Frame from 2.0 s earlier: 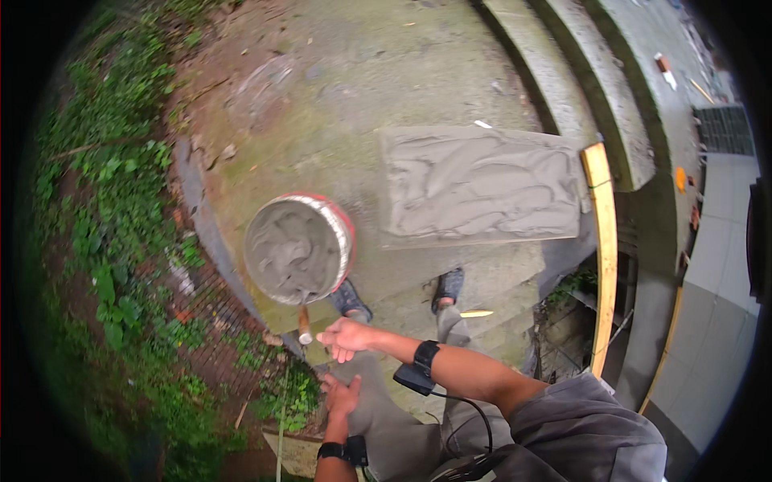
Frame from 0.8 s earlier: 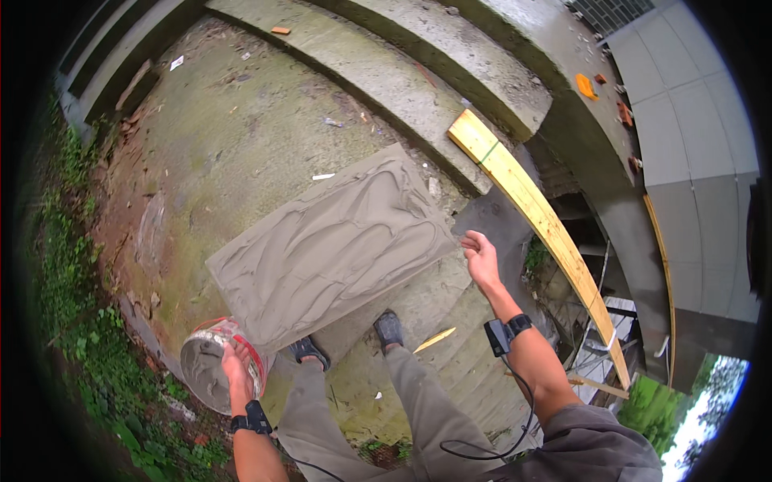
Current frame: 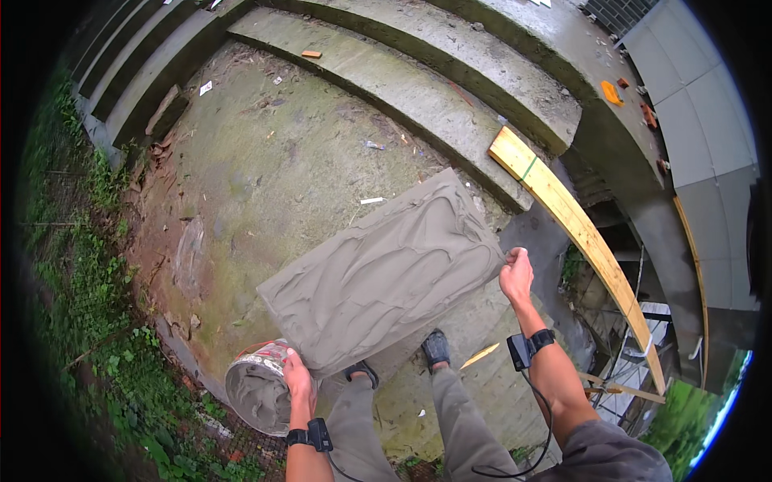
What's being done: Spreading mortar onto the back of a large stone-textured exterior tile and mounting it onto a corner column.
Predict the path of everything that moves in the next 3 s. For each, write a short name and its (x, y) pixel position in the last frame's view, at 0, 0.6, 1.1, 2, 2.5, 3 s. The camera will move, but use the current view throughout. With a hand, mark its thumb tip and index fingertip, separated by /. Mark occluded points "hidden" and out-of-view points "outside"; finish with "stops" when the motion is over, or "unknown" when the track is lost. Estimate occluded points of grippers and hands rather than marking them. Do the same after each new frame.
large gray stone-textured tile with mortared back: (386, 271) (390, 297) (389, 300) (405, 337) (638, 421) hidden
left hand: (288, 350)/(303, 358) (275, 350)/(282, 354) (250, 335)/(267, 337) (227, 365)/(245, 353) unknown
right hand: (510, 267)/(513, 252) (509, 315)/(516, 305) (521, 301)/(524, 303) (551, 324)/(543, 324) unknown

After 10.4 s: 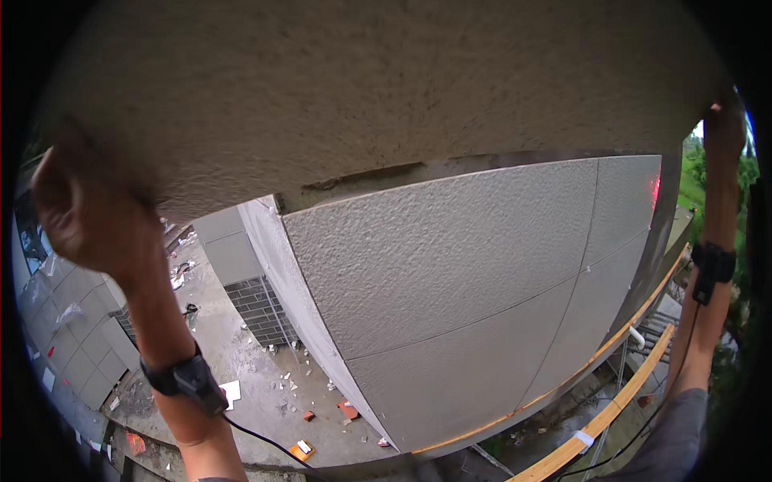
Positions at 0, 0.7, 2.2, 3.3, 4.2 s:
large gray stone-textured tile with mortared back: (398, 72) (449, 52) (435, 63) (438, 60) (428, 68)
left hand: (57, 164)/(80, 144) (259, 67)/(250, 102) (257, 67)/(245, 99) (288, 20)/(233, 29) (288, 15)/(227, 29)

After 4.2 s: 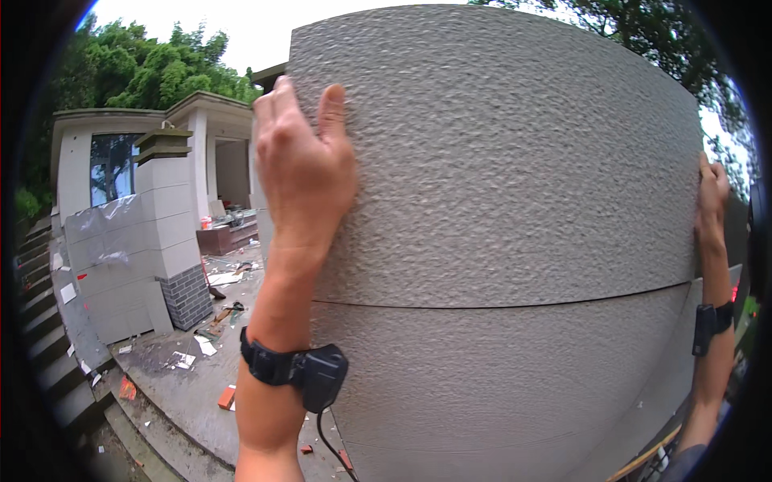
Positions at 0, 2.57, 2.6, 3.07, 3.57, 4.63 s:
large gray stone-textured tile with mortared back: (507, 163) (570, 199) (590, 207) (541, 184) (514, 162) (505, 172)
right hand: (707, 153)/(707, 172) (671, 199)/(687, 150) (668, 197)/(684, 148) (665, 205)/(677, 162) (677, 194)/(691, 172) (673, 211)/(688, 183)

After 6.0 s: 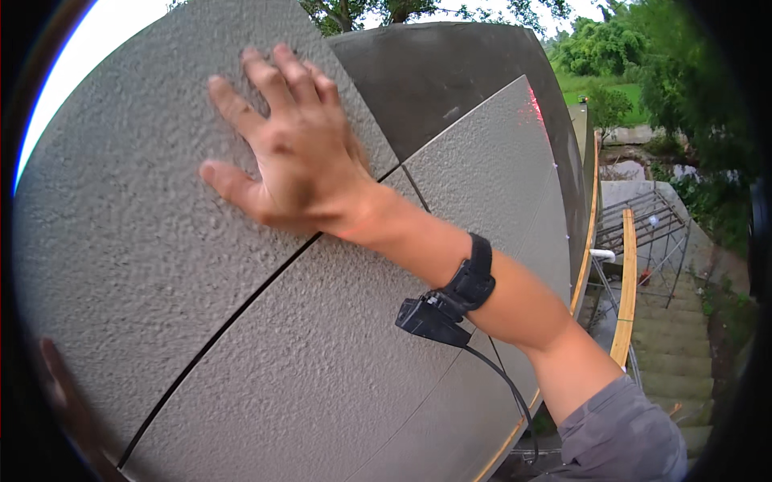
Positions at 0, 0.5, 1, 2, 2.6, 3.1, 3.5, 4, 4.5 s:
large gray stone-textured tile with mortared back: (169, 193) (139, 213) (153, 224) (110, 278) (93, 278) (88, 304) (51, 325) hidden hidden
right hand: (217, 171)/(232, 79) (230, 162)/(238, 73) (226, 84)/(265, 17) (227, 127)/(234, 48) (245, 136)/(250, 63) (244, 127)/(241, 56) (107, 136)/(120, 113) unknown

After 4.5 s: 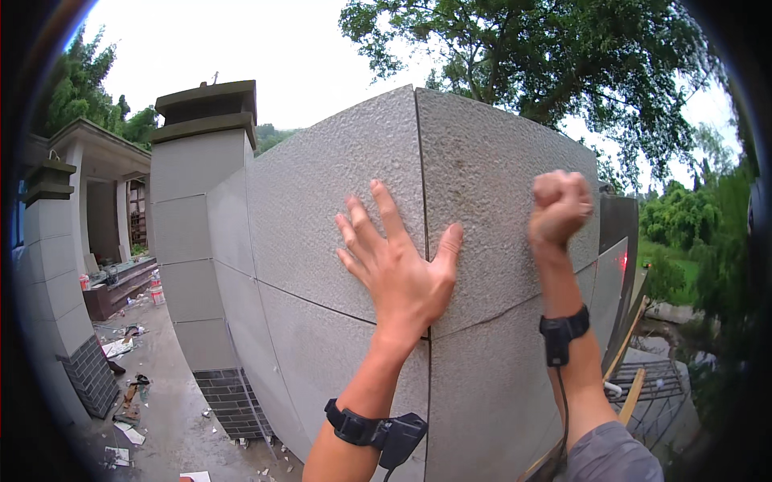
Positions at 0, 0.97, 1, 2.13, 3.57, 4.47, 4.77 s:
large gray stone-textured tile with mortared back: (507, 205) (492, 212) (487, 210) (465, 198) (542, 212) (504, 215) (499, 207)
left hand: (449, 233)/(369, 191) (440, 283)/(359, 214) (426, 269)/(346, 205) (385, 192)/(306, 174) unknown
right hand: (558, 171)/(568, 201) (542, 229)/(555, 254) (535, 228)/(549, 253) (582, 196)/(590, 216) (561, 226)/(573, 189) (572, 260)/(587, 175) (477, 257)/(496, 194)

